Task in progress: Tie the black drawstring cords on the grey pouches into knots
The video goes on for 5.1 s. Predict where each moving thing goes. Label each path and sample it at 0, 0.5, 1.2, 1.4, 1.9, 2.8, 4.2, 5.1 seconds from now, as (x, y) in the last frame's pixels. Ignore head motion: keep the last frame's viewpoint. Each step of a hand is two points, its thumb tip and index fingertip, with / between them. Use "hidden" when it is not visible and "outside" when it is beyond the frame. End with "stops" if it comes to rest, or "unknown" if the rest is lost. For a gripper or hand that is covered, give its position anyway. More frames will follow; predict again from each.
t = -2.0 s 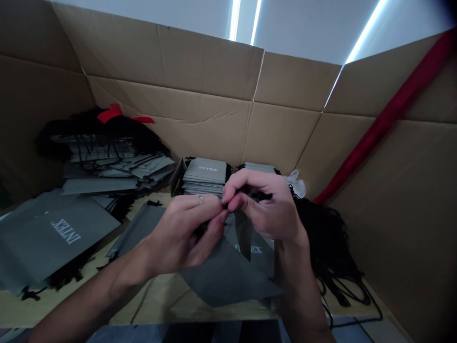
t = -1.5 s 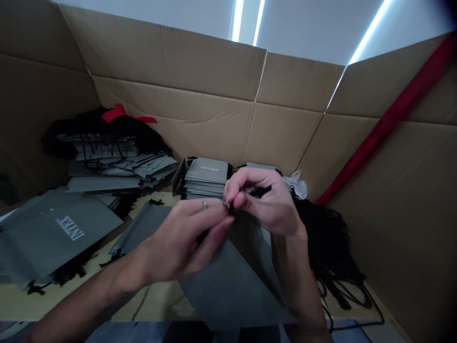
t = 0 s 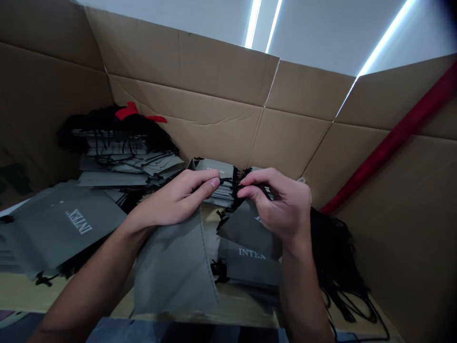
grey INTEX drawstring pouch: (174, 265) (174, 265) (175, 266) (175, 266) (176, 264) (180, 289) (223, 280) (232, 278)
grey INTEX drawstring pouch: (248, 229) (246, 228) (249, 229) (249, 229) (249, 228) (250, 241) stops
left hand: (224, 180)/(205, 198) (225, 182)/(208, 198) (226, 184)/(207, 201) (226, 184)/(208, 201) (225, 185)/(208, 201) (235, 188)/(223, 213) (246, 195)/(231, 193) (226, 195)/(233, 192)
right hand: (237, 185)/(242, 188) (232, 182)/(241, 186) (229, 186)/(242, 190) (229, 186)/(243, 190) (229, 187)/(243, 191) (235, 188)/(233, 192) (236, 194)/(236, 194) (241, 192)/(237, 194)

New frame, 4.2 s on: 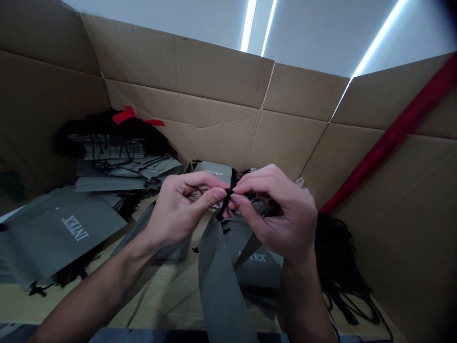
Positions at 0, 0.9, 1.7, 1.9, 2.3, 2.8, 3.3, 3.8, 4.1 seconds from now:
grey INTEX drawstring pouch: (221, 286) (231, 284) (175, 280) (179, 276) (164, 274) (187, 259) (173, 272) (179, 268) (175, 268)
grey INTEX drawstring pouch: (250, 246) (250, 243) (249, 257) (248, 259) (249, 265) (253, 263) (248, 264) (250, 269) (254, 271)
left hand: (243, 198)/(229, 196) (224, 198)/(231, 195) (216, 213)/(228, 212) (218, 212)/(224, 212) (219, 214)/(222, 210) (224, 211)/(227, 211) (221, 207)/(225, 209) (222, 215)/(228, 211) (220, 217)/(226, 218)
right hand: (234, 197)/(233, 197) (239, 195)/(235, 197) (233, 204)/(228, 210) (231, 208)/(228, 211) (233, 210)/(230, 208) (237, 202)/(231, 205) (236, 205)/(230, 206) (237, 211)/(233, 212) (241, 211)/(236, 211)

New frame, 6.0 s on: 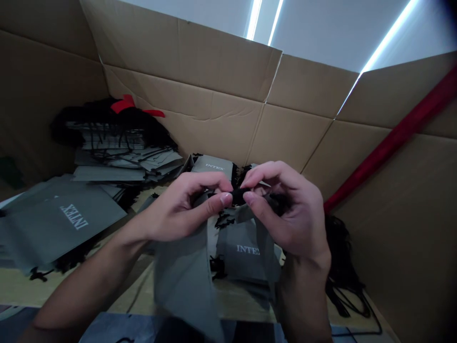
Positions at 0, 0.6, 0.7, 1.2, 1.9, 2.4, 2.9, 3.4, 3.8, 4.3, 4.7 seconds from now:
grey INTEX drawstring pouch: (184, 281) (178, 284) (173, 285) (172, 283) (175, 276) (185, 248) (182, 246) (178, 243) (181, 240) stops
grey INTEX drawstring pouch: (267, 251) (254, 254) (252, 255) (241, 258) (269, 228) (266, 247) (280, 250) (267, 238) (271, 240) stops
left hand: (235, 198)/(229, 208) (232, 198)/(224, 213) (231, 199)/(221, 217) (234, 212)/(209, 232) (225, 183)/(210, 202) (225, 182)/(224, 190) (223, 182)/(218, 195) (224, 188)/(218, 198) (220, 185)/(211, 199) (219, 186)/(213, 199) (221, 187)/(217, 198)
right hand: (245, 197)/(246, 191) (228, 211)/(233, 201) (229, 211)/(233, 202) (224, 218)/(233, 212) (271, 179)/(261, 199) (255, 184)/(241, 173) (243, 186)/(249, 184) (237, 181)/(238, 189) (234, 184)/(240, 192) (233, 184)/(244, 191) (231, 193)/(241, 182)

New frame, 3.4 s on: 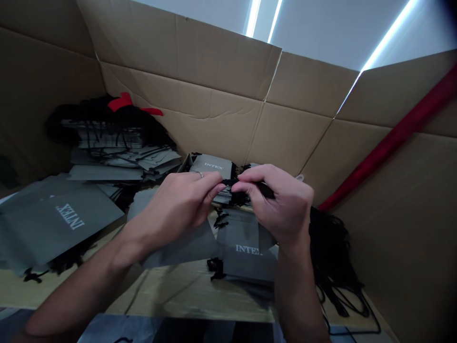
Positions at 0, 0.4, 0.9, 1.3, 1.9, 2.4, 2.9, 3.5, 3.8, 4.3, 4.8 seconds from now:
grey INTEX drawstring pouch: (175, 243) (178, 241) (178, 241) (179, 243) (229, 288) (228, 268) (167, 278) (153, 272) (157, 270) (162, 268) (158, 276)
grey INTEX drawstring pouch: (266, 238) (270, 240) (269, 238) (269, 241) (246, 228) (242, 224) (245, 221) (248, 217) (257, 228) hidden hidden
left hand: (222, 187)/(216, 197) (217, 184)/(209, 199) (216, 185)/(211, 198) (219, 186)/(215, 197) (236, 188)/(229, 205) (237, 188)/(232, 205) (224, 180)/(217, 198) (215, 183)/(195, 202) (214, 185)/(195, 204) (215, 185)/(196, 202) (225, 195)/(213, 213)
right hand: (235, 180)/(237, 188) (232, 183)/(238, 191) (231, 183)/(242, 190) (229, 192)/(240, 181) (225, 185)/(233, 195) (230, 179)/(236, 192) unknown

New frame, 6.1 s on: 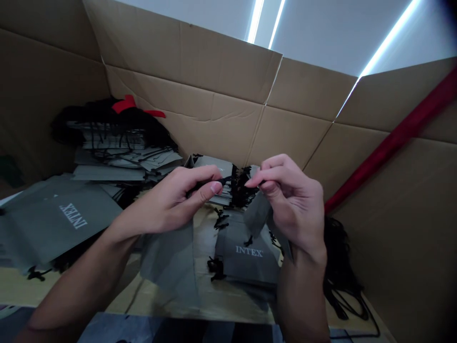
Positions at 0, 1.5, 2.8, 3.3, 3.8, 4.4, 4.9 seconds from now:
grey INTEX drawstring pouch: (170, 259) (216, 194) (167, 225) (161, 233) (158, 229) stops
grey INTEX drawstring pouch: (263, 217) (261, 228) hidden (238, 244) (270, 239) (278, 233) (278, 240)
grey INTEX drawstring pouch: (248, 252) (248, 252) (248, 252) (248, 252) (248, 252) (252, 250) (223, 206)
left hand: (222, 186)/(216, 198) (208, 177)/(198, 171) (155, 210)/(149, 203) (158, 210)/(158, 209) (241, 243)/(240, 234) (247, 235)/(246, 225) (232, 184)/(230, 178)
right hand: (255, 178)/(248, 187) (241, 181)/(247, 186) unknown

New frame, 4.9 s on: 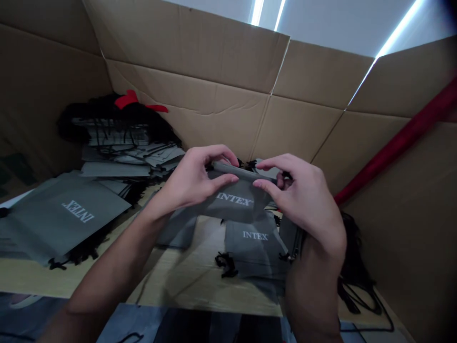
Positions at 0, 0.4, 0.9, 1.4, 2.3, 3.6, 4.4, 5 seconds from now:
grey INTEX drawstring pouch: (289, 233) (286, 232) (281, 230) (277, 232) (270, 223) (260, 231) hidden hidden
grey INTEX drawstring pouch: (232, 197) (233, 172) (242, 192) hidden hidden hidden hidden hidden
left hand: (239, 176)/(236, 170) (244, 161)/(234, 174) (239, 177)/(238, 186) (244, 179)/(232, 159) (248, 184)/(244, 177) (233, 198)/(239, 197) (240, 195)/(247, 200) (250, 198)/(248, 190)
right hand: (256, 183)/(258, 174) (247, 189)/(249, 191) (252, 177)/(262, 161) (255, 180)/(259, 182) (258, 181)/(260, 178) (254, 199)/(253, 196) (257, 192)/(253, 191) (261, 191)/(264, 193)

